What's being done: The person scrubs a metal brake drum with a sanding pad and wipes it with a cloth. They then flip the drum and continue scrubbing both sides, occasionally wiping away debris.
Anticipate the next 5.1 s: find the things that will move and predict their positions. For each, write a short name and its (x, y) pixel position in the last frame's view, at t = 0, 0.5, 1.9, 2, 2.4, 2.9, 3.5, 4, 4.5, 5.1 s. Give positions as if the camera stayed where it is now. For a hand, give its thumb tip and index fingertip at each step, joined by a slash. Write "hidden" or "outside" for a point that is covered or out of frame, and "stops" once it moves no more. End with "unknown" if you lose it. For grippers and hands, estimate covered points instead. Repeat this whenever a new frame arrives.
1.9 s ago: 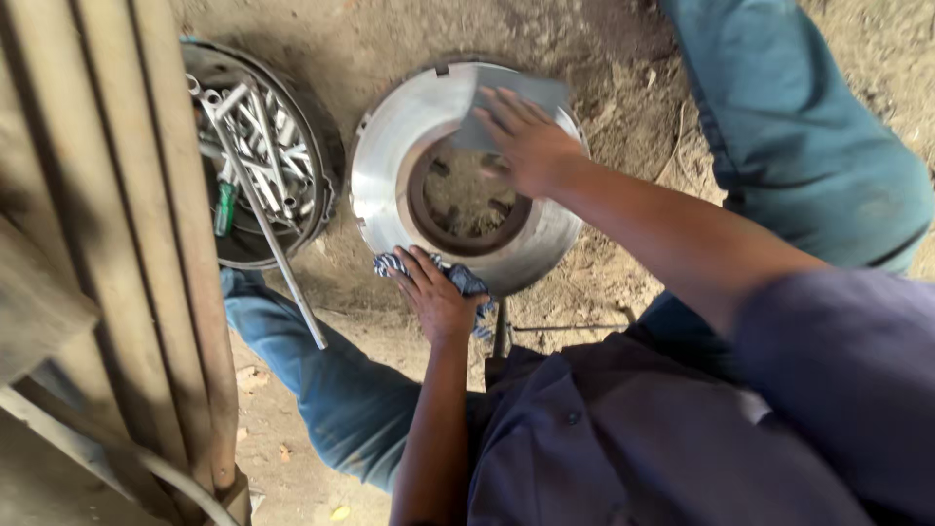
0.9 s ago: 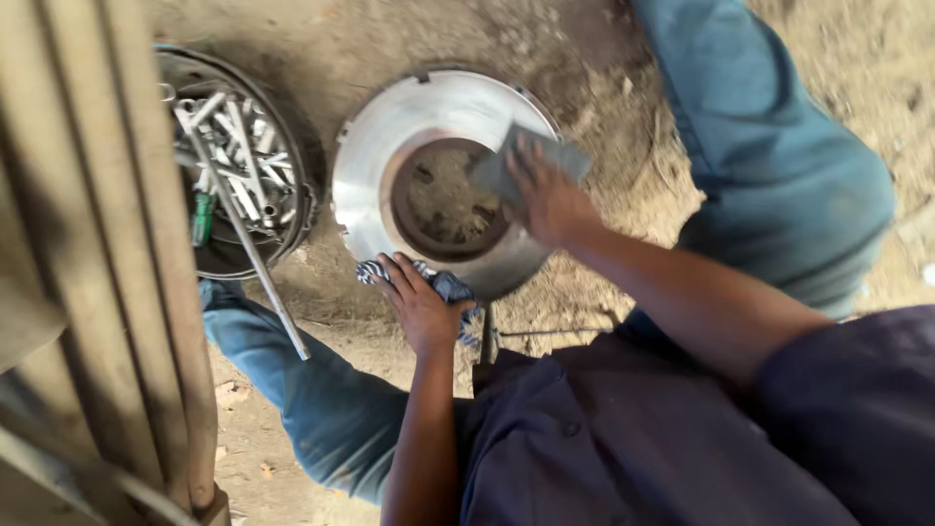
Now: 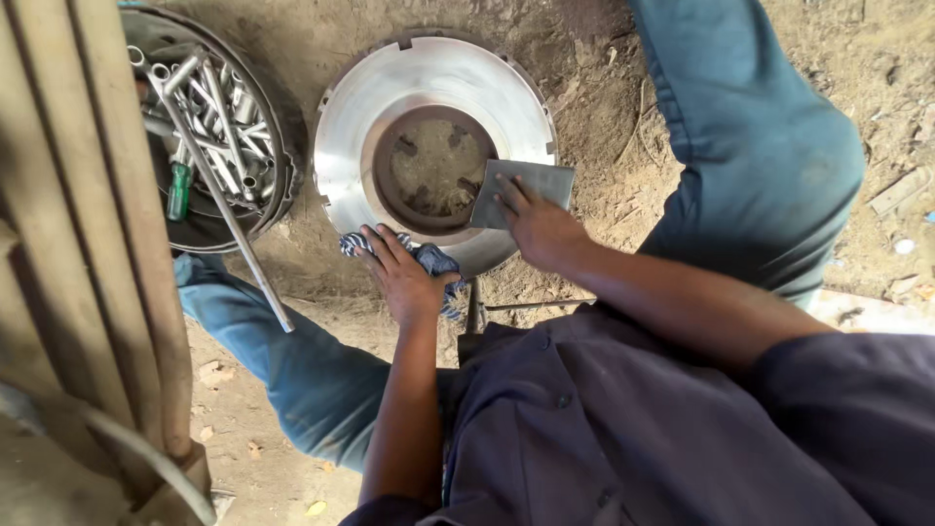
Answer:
gray sanding pad: (522, 196) (507, 199) (437, 271) (427, 250) (474, 245) (455, 266) (484, 205) (522, 126) (576, 11) (542, 59)
blue and white striped cloth: (405, 257) (399, 314) (434, 336) (434, 336) (424, 326) (429, 389) (461, 384) outside outside outside
left hand: (463, 276)/(375, 227) (373, 323)/(365, 296) (402, 289)/(401, 274) (395, 294)/(397, 281) (430, 332)/(425, 326) (406, 356)/(395, 338) (481, 374)/(457, 326) (833, 393)/(902, 303) (535, 330)/(511, 297) (497, 287)/(480, 257)
right hand: (519, 222)/(499, 186) (515, 203)/(498, 185) (439, 273)/(423, 247) (432, 274)/(409, 249) (468, 259)/(464, 237) (481, 325)/(431, 280) (449, 332)/(429, 320) unknown

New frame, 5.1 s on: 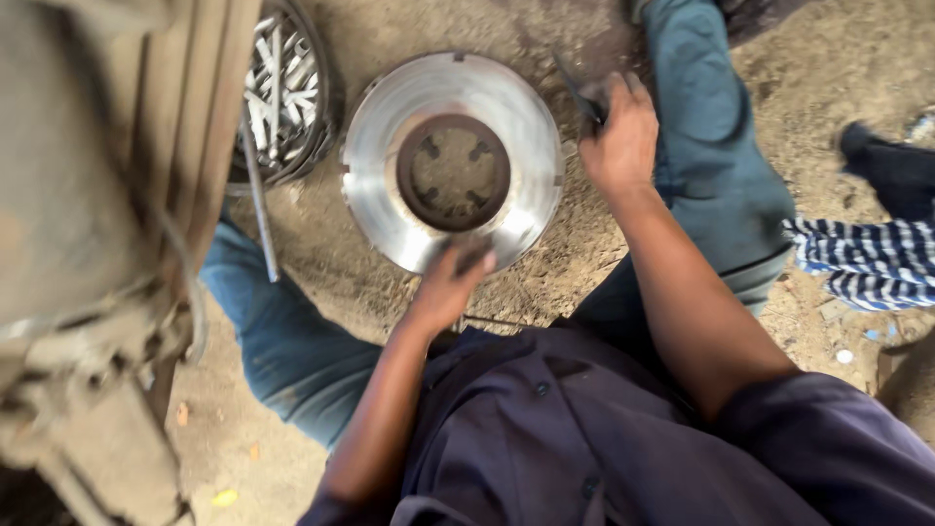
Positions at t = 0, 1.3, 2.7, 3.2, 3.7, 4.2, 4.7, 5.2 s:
gray sanding pad: (583, 98) (336, 139) (385, 229) (390, 257) (477, 237) (453, 257) (457, 243) (478, 236)
left hand: (488, 257)/(480, 235) (403, 169)/(339, 133) (429, 253)/(391, 208) (368, 276)/(376, 264) (346, 259)/(354, 250) (318, 252)/(343, 254) (336, 244)/(361, 245) (339, 226)/(356, 235)
right hand: (586, 124)/(590, 106) (466, 172)/(503, 125) (489, 142)/(507, 122) (406, 282)/(379, 258) (470, 254)/(457, 242) (457, 274)/(447, 263) (447, 270)/(433, 239) (476, 285)/(461, 234)

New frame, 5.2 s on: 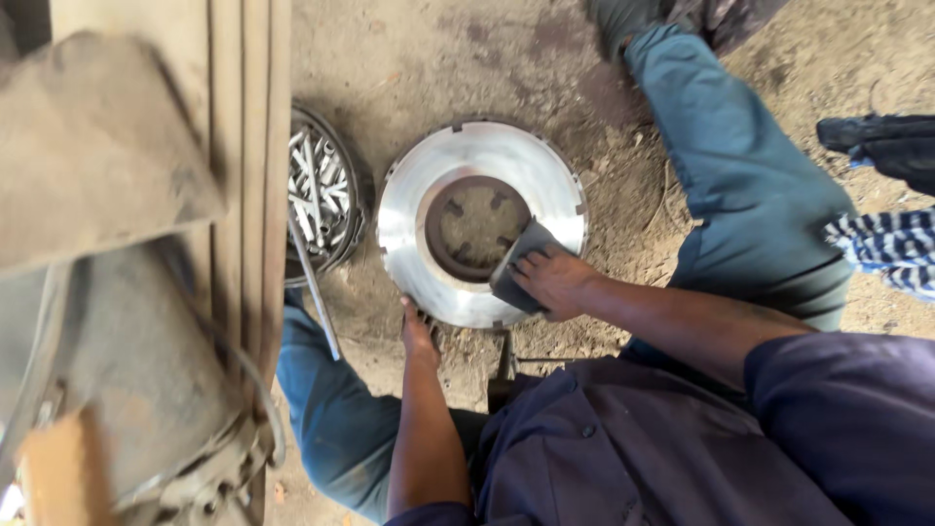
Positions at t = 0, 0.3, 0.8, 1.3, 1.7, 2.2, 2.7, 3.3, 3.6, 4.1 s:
round metal brake drum: (481, 224) (474, 222) (474, 231) (487, 237) (492, 207) (459, 129) (464, 122) (484, 164) (485, 161) (484, 200)
gray sanding pad: (532, 267) (517, 208) (551, 197) (569, 187) (601, 151) (580, 115) (523, 150) (496, 174) (471, 55) (474, 169)
left hand: (403, 299)/(418, 302) (402, 302)/(426, 302) (428, 294)/(434, 301) (440, 304)/(438, 316) (446, 268)/(422, 295) (419, 114)/(378, 111) (424, 113)/(383, 100) (436, 174)/(411, 160) (432, 208)/(408, 190) (440, 230)/(413, 208)
right hand: (545, 312)/(516, 271) (539, 190)/(533, 201) (582, 178)/(576, 190) (600, 179)/(589, 187) (610, 174)/(587, 182) (623, 86)/(626, 67) (513, 178)/(502, 132) (489, 172)/(481, 102) (441, 66)/(451, 19) (466, 203)/(459, 115)

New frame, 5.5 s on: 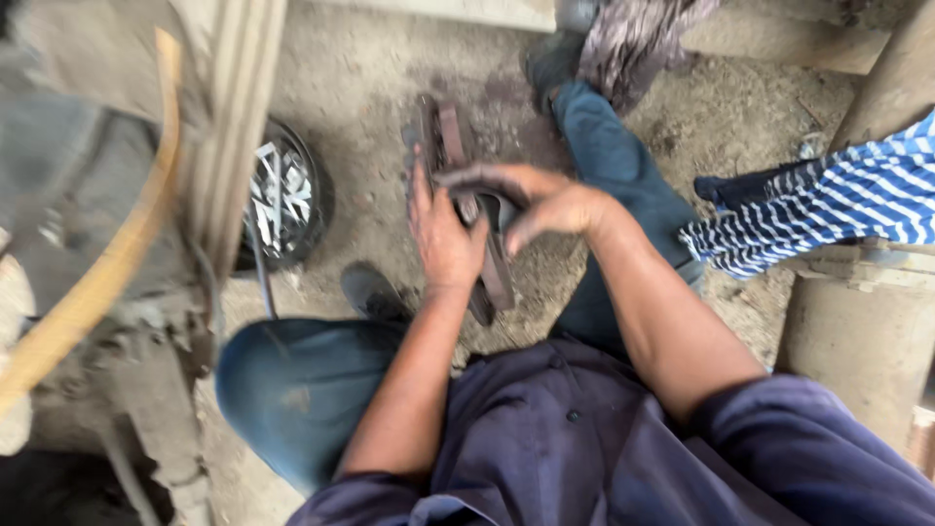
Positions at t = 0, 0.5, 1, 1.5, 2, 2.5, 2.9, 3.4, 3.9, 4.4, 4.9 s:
round metal brake drum: (462, 205) (443, 205) (445, 201) (438, 207) (445, 208) (440, 204) (446, 203) (434, 172) (429, 175) stops
gray sanding pad: (494, 200) (521, 193) (494, 202) (495, 207) (474, 208) (458, 190) (461, 222) (437, 136) (409, 137) (406, 138) (396, 152)
left hand: (484, 219)/(445, 178) (493, 204)/(400, 162) (481, 214)/(454, 204) (481, 218)/(448, 195) (463, 212)/(448, 207) (470, 221)/(461, 198) (406, 186)/(382, 166) (396, 174)/(372, 153) (364, 176)/(351, 166) (356, 176)/(348, 168) (350, 188)/(343, 184)
right hand: (509, 256)/(444, 181) (546, 145)/(500, 153) (505, 144)/(503, 150) (489, 184)/(489, 187) (482, 177)/(484, 168) (450, 190)/(463, 169) (453, 225)/(451, 185) (426, 142)/(417, 140) (397, 134)/(403, 106) (399, 138)/(403, 118) (412, 151)/(410, 143)

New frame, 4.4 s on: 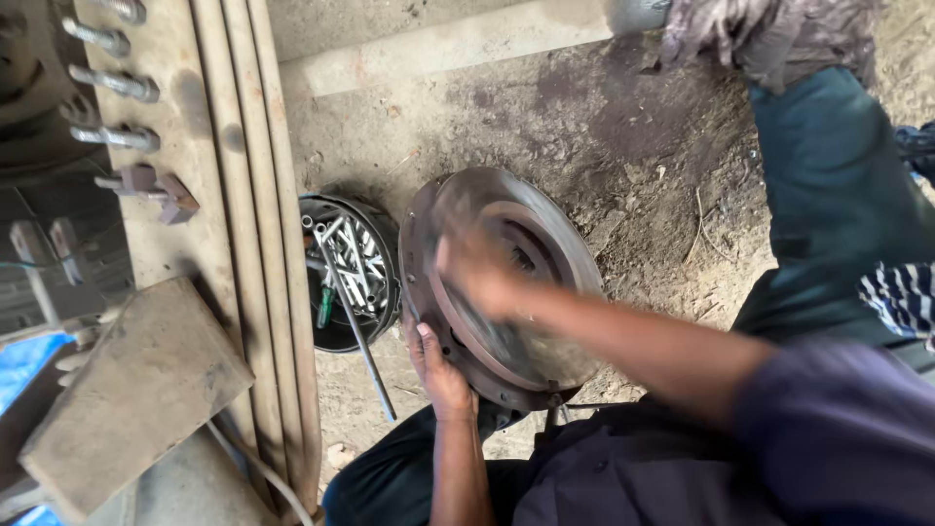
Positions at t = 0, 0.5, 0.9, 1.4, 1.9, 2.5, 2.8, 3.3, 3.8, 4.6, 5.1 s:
round metal brake drum: (500, 288) (501, 282) (505, 288) (492, 284) (480, 274) (475, 281) (485, 278) (463, 285) (462, 281) (462, 276) (466, 258)
gray sanding pad: (465, 241) (459, 254) (483, 240) (440, 249) (417, 229) (481, 217) (454, 274) (503, 314) (508, 322) (585, 329) (566, 293)
left hand: (423, 323)/(416, 298) (422, 329)/(417, 307) (438, 334)/(421, 314) (432, 328)/(412, 308) (424, 329)/(412, 309) (415, 329)/(403, 305) (414, 317)/(402, 295) (404, 295)/(375, 279) (405, 283)/(376, 266) (368, 260)/(359, 250) (371, 251)/(361, 235)
right hand: (457, 252)/(457, 215) (475, 252)/(471, 234) (481, 243)/(477, 223) (454, 256)/(442, 229) (445, 243)/(431, 215) (447, 216)/(443, 188) (453, 292)/(438, 253) (525, 325)/(519, 286) (534, 348)/(526, 308) (587, 325)/(590, 304) (562, 299)/(547, 285)

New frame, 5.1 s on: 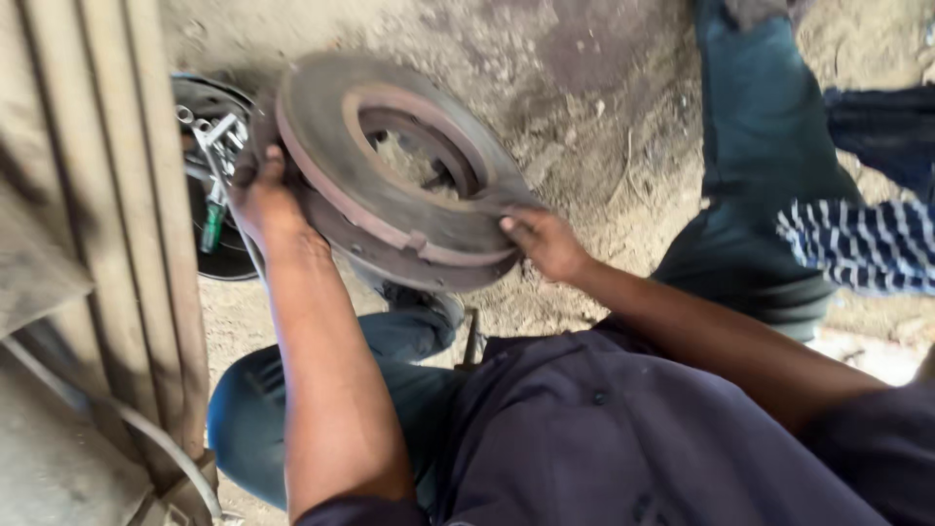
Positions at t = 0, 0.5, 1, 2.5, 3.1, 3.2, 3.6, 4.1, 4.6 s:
round metal brake drum: (394, 168) (390, 170) (399, 171) (392, 191) (383, 191) (388, 184) (401, 179) (383, 156) (391, 140)
gray sanding pad: (504, 212) (495, 198) (514, 225) (510, 275) (510, 269) (518, 262) (509, 239) (525, 203) (521, 169)
left hand: (276, 148)/(264, 128) (283, 140)/(266, 124) (311, 132)/(286, 106) (295, 145)/(273, 132) (288, 153)/(263, 149) (331, 174)/(279, 148) (343, 187)/(293, 176) (276, 149)/(253, 135) (270, 140)/(248, 119)
right hand: (501, 218)/(485, 205) (499, 211)/(478, 185) (516, 237)/(500, 213) (491, 264)/(487, 242) (503, 264)/(497, 243) (510, 260)/(497, 237) (514, 248)/(502, 219) (509, 194)/(497, 173) (498, 173)/(502, 152)

